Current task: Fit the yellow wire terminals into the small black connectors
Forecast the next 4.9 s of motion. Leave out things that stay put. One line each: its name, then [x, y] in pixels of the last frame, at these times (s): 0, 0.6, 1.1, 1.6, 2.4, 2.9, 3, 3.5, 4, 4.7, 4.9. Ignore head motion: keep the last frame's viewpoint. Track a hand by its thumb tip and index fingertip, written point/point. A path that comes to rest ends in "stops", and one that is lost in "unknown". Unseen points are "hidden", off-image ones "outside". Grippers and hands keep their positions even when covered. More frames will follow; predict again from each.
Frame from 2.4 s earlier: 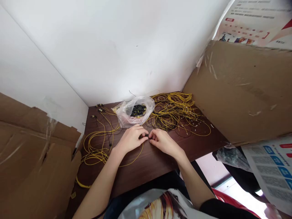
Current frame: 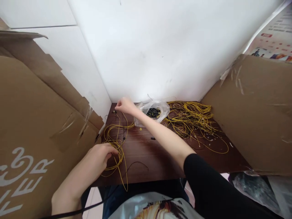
bundle of yellow wires with connectors: [118, 141] [117, 143] [119, 143] [119, 145] [120, 143] [121, 144] [121, 144] [120, 145] [118, 139] [123, 144] [125, 143]
left hand: [110, 154]/[119, 155] [102, 157]/[117, 154] [106, 150]/[118, 147] [112, 106]/[112, 102] [121, 98]/[118, 93] [123, 97]/[123, 96] [121, 96]/[121, 96] [120, 96]/[120, 95] [120, 96]/[120, 96] [131, 99]/[124, 89] [136, 105]/[129, 96]
right hand: [117, 109]/[117, 110] [116, 108]/[121, 104] [118, 109]/[118, 109] [119, 104]/[121, 101] [124, 106]/[124, 103] [125, 106]/[124, 104] [125, 106]/[124, 104] [127, 134]/[134, 131] [119, 158]/[125, 154] [126, 102]/[128, 104] [131, 91]/[128, 97]

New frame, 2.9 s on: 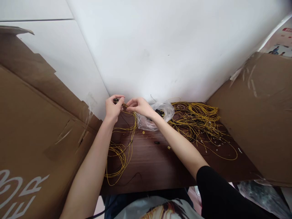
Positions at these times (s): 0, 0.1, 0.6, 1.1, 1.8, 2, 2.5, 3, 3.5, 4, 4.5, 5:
bundle of yellow wires with connectors: [122, 147] [122, 147] [121, 148] [120, 142] [124, 148] [127, 147] [134, 147] [137, 148] [132, 139] [133, 156] stops
left hand: [125, 99]/[125, 98] [123, 98]/[123, 97] [122, 97]/[121, 97] [122, 97]/[121, 97] [134, 101]/[126, 90] [139, 108]/[132, 98] [125, 134]/[128, 131] [151, 117]/[146, 103] [126, 126]/[131, 135] [126, 141]/[128, 148] stops
right hand: [127, 109]/[126, 107] [127, 109]/[126, 106] [130, 140]/[137, 136] [122, 170]/[128, 163] [128, 104]/[131, 107] [134, 93]/[131, 100] [168, 73]/[163, 82] [157, 73]/[152, 82] [186, 57]/[184, 67] [126, 108]/[128, 117] [119, 123]/[122, 121] [119, 119]/[122, 121]

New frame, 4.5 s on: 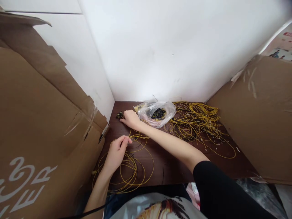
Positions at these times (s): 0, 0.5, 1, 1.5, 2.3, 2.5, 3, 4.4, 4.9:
single yellow wire: hidden hidden hidden hidden hidden hidden hidden [134, 120] [129, 109]
left hand: [129, 138]/[131, 144] [128, 138]/[131, 143] [121, 123]/[119, 119] [125, 112]/[124, 109] [129, 111]/[127, 108] [134, 114]/[127, 106] [137, 115]/[130, 106] [135, 114]/[134, 114] [107, 72]/[106, 73]
right hand: [121, 120]/[124, 118] [122, 116]/[124, 118] [124, 112]/[128, 113] [131, 114]/[133, 114] [132, 115]/[135, 116] [133, 113]/[137, 115] [136, 112]/[140, 112] [136, 106]/[139, 109] [155, 106]/[155, 112]

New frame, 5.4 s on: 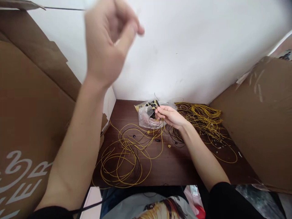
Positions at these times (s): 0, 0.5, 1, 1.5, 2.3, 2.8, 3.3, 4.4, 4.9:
bundle of yellow wires with connectors: [132, 149] [133, 148] [134, 149] [131, 150] [126, 149] [123, 151] [123, 153] stops
single yellow wire: [126, 108] [124, 108] [121, 119] [130, 116] hidden hidden [157, 61] [163, 122] [154, 100]
right hand: [157, 108]/[156, 113] [160, 111]/[159, 116] [159, 111]/[158, 116] [144, 127]/[143, 133] [135, 142]/[137, 142] stops

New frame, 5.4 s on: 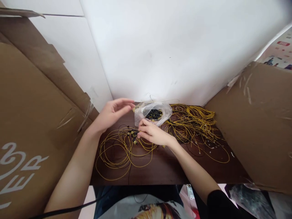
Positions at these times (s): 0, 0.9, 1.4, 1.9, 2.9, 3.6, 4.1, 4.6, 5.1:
bundle of yellow wires with connectors: [123, 148] [125, 146] [126, 146] [128, 144] [136, 138] [140, 125] [140, 121] [141, 115] [139, 117]
left hand: [133, 108]/[136, 104] [129, 123]/[130, 124] [133, 129]/[135, 130] [131, 123]/[132, 124] [143, 116]/[125, 92] [148, 122]/[148, 130] [137, 121]/[137, 130] [128, 116]/[130, 121] [132, 117]/[134, 122]
right hand: [138, 134]/[139, 137] [144, 136]/[149, 139] [142, 130]/[148, 135] [144, 117]/[151, 124] [147, 88]/[146, 98] [156, 87]/[158, 99] [174, 85]/[173, 98] [195, 81]/[196, 95] [171, 88]/[164, 100]

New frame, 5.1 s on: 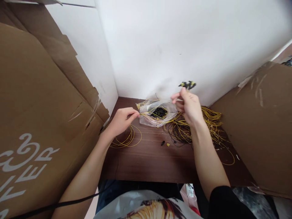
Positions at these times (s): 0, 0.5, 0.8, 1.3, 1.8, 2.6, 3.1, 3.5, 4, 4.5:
bundle of yellow wires with connectors: [146, 114] [146, 116] [153, 104] [174, 93] [180, 85] [150, 97] [128, 125] [132, 125] [139, 129] [135, 123]
left hand: [139, 114]/[140, 119] [145, 108]/[143, 116] [139, 114]/[137, 123] [132, 121]/[130, 130] [124, 133]/[125, 138] [115, 175]/[119, 170] [102, 182]/[106, 190] [108, 160]/[108, 165] [116, 158]/[120, 155] [121, 155]/[125, 150]
right hand: [182, 85]/[173, 98] [149, 97]/[155, 112] [178, 76]/[180, 94] [220, 52]/[213, 78] [231, 38]/[227, 63] [169, 59]/[174, 75] [130, 93]/[131, 97] [127, 100]/[129, 101] [118, 109]/[117, 109] [121, 121]/[114, 122]

